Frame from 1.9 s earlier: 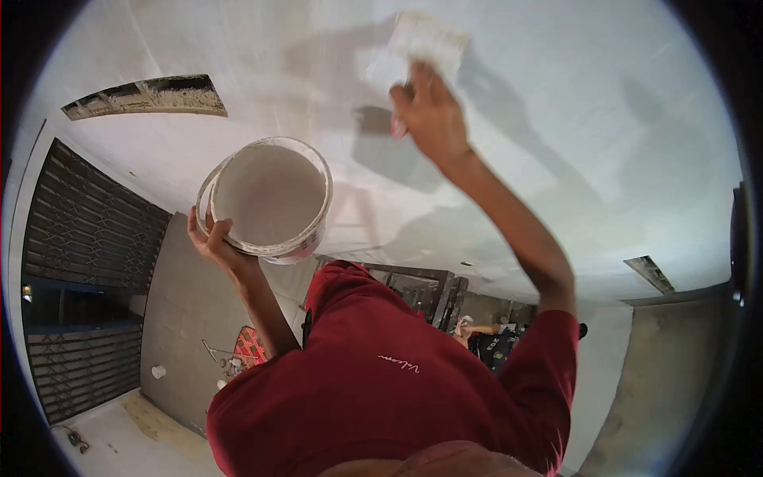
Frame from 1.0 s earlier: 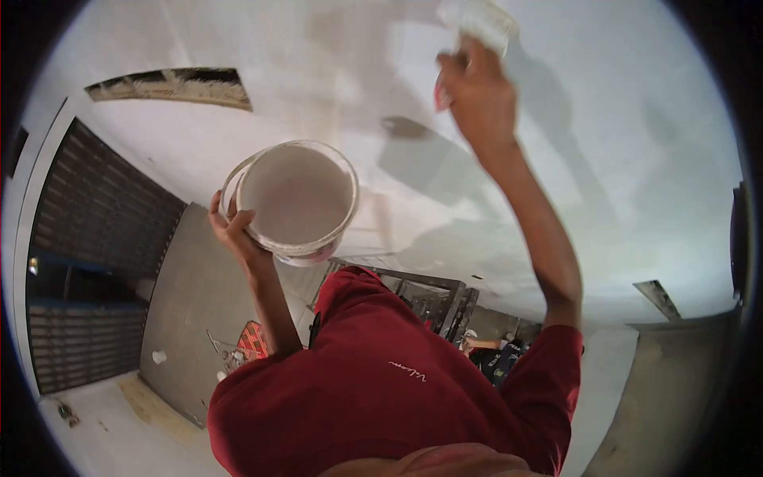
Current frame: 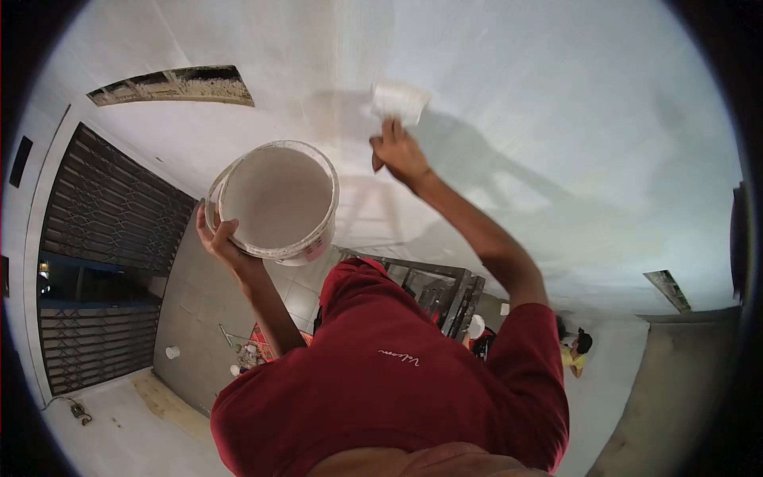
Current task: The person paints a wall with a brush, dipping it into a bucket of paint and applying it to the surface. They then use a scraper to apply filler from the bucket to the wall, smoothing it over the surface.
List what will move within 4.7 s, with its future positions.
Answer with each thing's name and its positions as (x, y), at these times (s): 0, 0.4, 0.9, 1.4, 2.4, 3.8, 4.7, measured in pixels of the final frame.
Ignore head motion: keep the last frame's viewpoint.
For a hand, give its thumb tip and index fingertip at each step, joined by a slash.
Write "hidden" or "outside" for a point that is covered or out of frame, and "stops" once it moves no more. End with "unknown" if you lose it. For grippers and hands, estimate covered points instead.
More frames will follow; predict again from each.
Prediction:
white plastic paint bucket: (278, 202) (278, 198) (277, 194) (263, 204) hidden (255, 196) (248, 195)
wide paintbrush with red-tipped handle: (395, 113) (421, 26) (396, 131) hidden hidden hidden hidden
left hand: (230, 222)/(207, 203) (229, 221)/(209, 198) (229, 222)/(203, 199) (216, 236)/(194, 212) unknown
right hand: (380, 148)/(383, 140) (430, 26)/(431, 28) (375, 172)/(382, 161) outside unknown

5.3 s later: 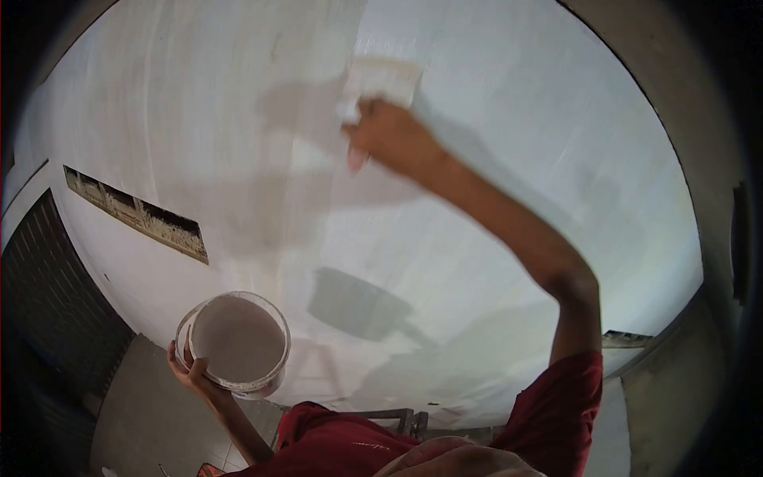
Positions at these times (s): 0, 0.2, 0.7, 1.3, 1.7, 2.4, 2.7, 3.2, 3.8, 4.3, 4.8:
white plastic paint bucket: (237, 343) (236, 341) (230, 340) (231, 340) (231, 340) (232, 341) (230, 341) (225, 338) (234, 334) (233, 336) (253, 325)
wide paintbrush with red-tipped handle: (374, 100) (354, 205) (369, 160) (392, 95) (371, 185) (350, 284) (337, 287) (319, 292) (373, 238) (341, 307) (345, 295)
left hand: (200, 361)/(174, 340) (201, 363)/(171, 344) (202, 363)/(168, 349) (200, 361)/(170, 345) (200, 362)/(168, 345) (199, 359)/(169, 341) (196, 358)/(166, 340) (191, 353)/(162, 333) (196, 345)/(177, 324) (199, 345)/(173, 321) (220, 332)/(191, 307)
right hand: (362, 147)/(362, 133) (346, 239)/(349, 231) outside (405, 107)/(390, 99) (483, 2)/(486, 8) (350, 304)/(351, 297) (378, 178)/(383, 177) (307, 320)/(313, 310) (360, 259)/(361, 256) (338, 331)/(337, 327) (335, 319)/(339, 316)

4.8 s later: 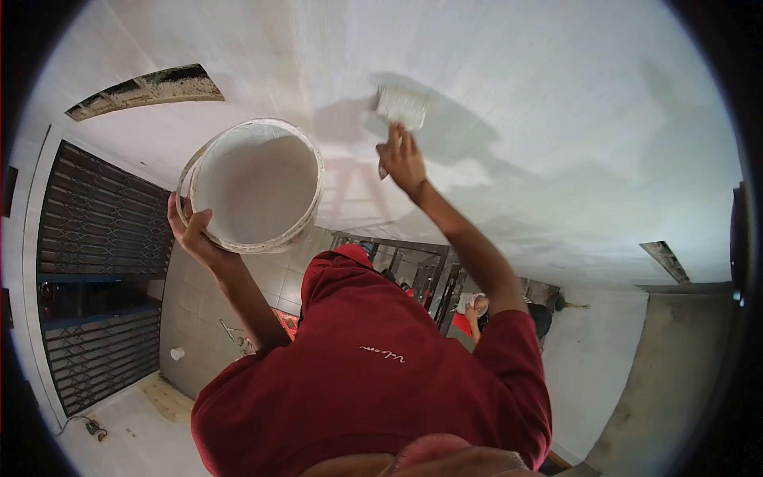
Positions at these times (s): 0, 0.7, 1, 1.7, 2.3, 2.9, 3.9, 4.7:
white plastic paint bucket: (255, 186) (270, 191) (290, 186) (331, 198) (316, 209) (326, 224) (326, 207) (340, 211)
wide paintbrush with red-tipped handle: (398, 119) (421, 135) (439, 153) (456, 198) (426, 198) (426, 203) (349, 196) (343, 192)
left hand: (204, 215)/(179, 191) (220, 216)/(191, 194) (238, 207)/(210, 178) (277, 213)/(239, 168) (270, 226)/(230, 194) (277, 239)/(251, 189) (268, 219)/(233, 189) (284, 226)/(250, 190)
right hand: (385, 151)/(390, 147) (445, 147)/(447, 143) (471, 166)/(462, 163) (493, 218)/(497, 195) (464, 221)/(476, 207) (463, 224)/(476, 209) (366, 218)/(358, 198) (355, 201)/(354, 180)

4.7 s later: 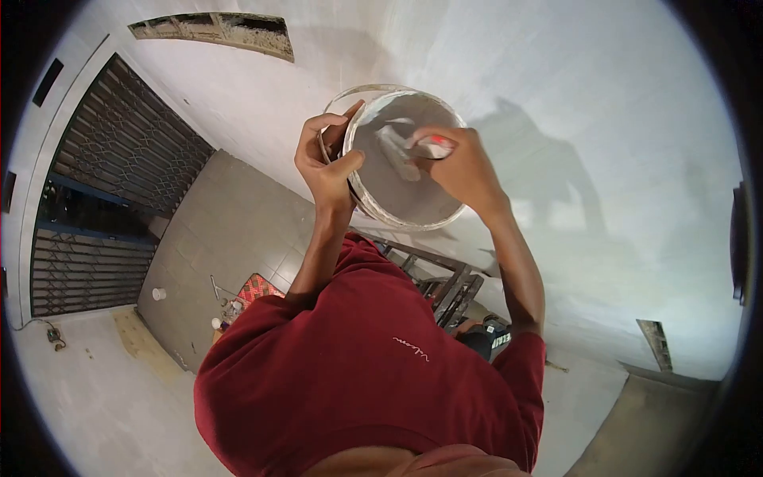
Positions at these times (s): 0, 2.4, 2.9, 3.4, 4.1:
white plastic paint bucket: (408, 159) (374, 152) (375, 152) (377, 153) (384, 156)
wide paintbrush with red-tipped handle: (409, 149) (423, 32) hidden hidden hidden
left hand: (355, 157)/(342, 118) (331, 175)/(308, 155) unknown
right hand: (417, 159)/(420, 143) (393, 63)/(405, 54) unknown

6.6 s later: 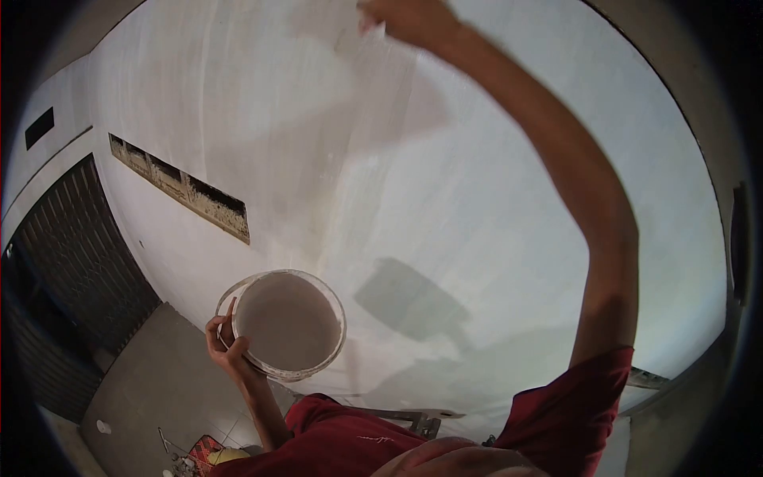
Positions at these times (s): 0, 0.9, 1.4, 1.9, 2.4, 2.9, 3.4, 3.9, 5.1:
white plastic paint bucket: (287, 324) (289, 326) (293, 324) (350, 336) (336, 313) (343, 299) (340, 301) (339, 297) (351, 292)
wide paintbrush with red-tipped handle: (366, 21) (371, 148) (374, 231) (339, 328) (384, 291) (461, 100) (424, 45) (393, 65) (422, 136)
left hand: (243, 343)/(225, 316) (244, 342)/(225, 316) (254, 337)/(235, 310) (313, 335)/(298, 308) (303, 313)/(286, 290) (300, 306)/(285, 283) (298, 308)/(285, 286) (300, 308)/(282, 285) (311, 308)/(291, 287)
right hand: (385, 11)/(372, 9) outside (390, 235)/(391, 226) (342, 328)/(341, 320) (418, 282)/(416, 278) (497, 107)/(494, 101) (441, 14)/(451, 12) (404, 73)/(389, 64) (416, 164)/(408, 159)

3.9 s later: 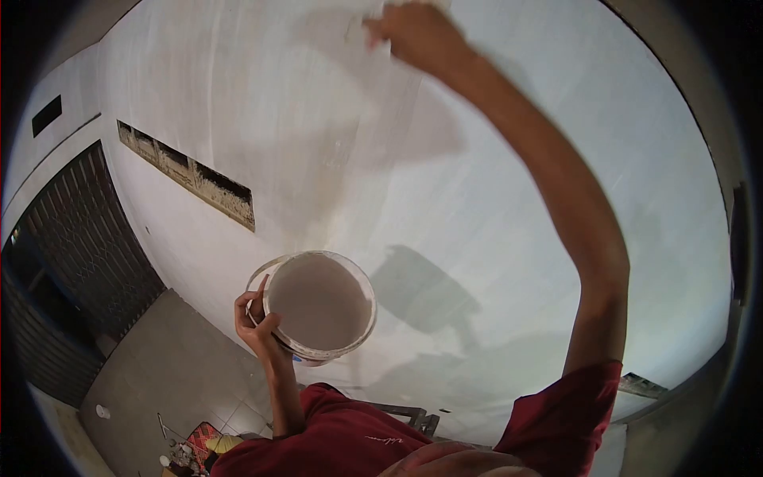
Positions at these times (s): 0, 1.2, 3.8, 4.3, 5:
white plastic paint bucket: (318, 306) (332, 301) hidden (341, 307) (345, 309)
wide paintbrush with red-tipped handle: (374, 33) (418, 118) hidden (390, 177) (419, 164)
right hand: (389, 42)/(369, 32) (411, 151)/(401, 145) unknown

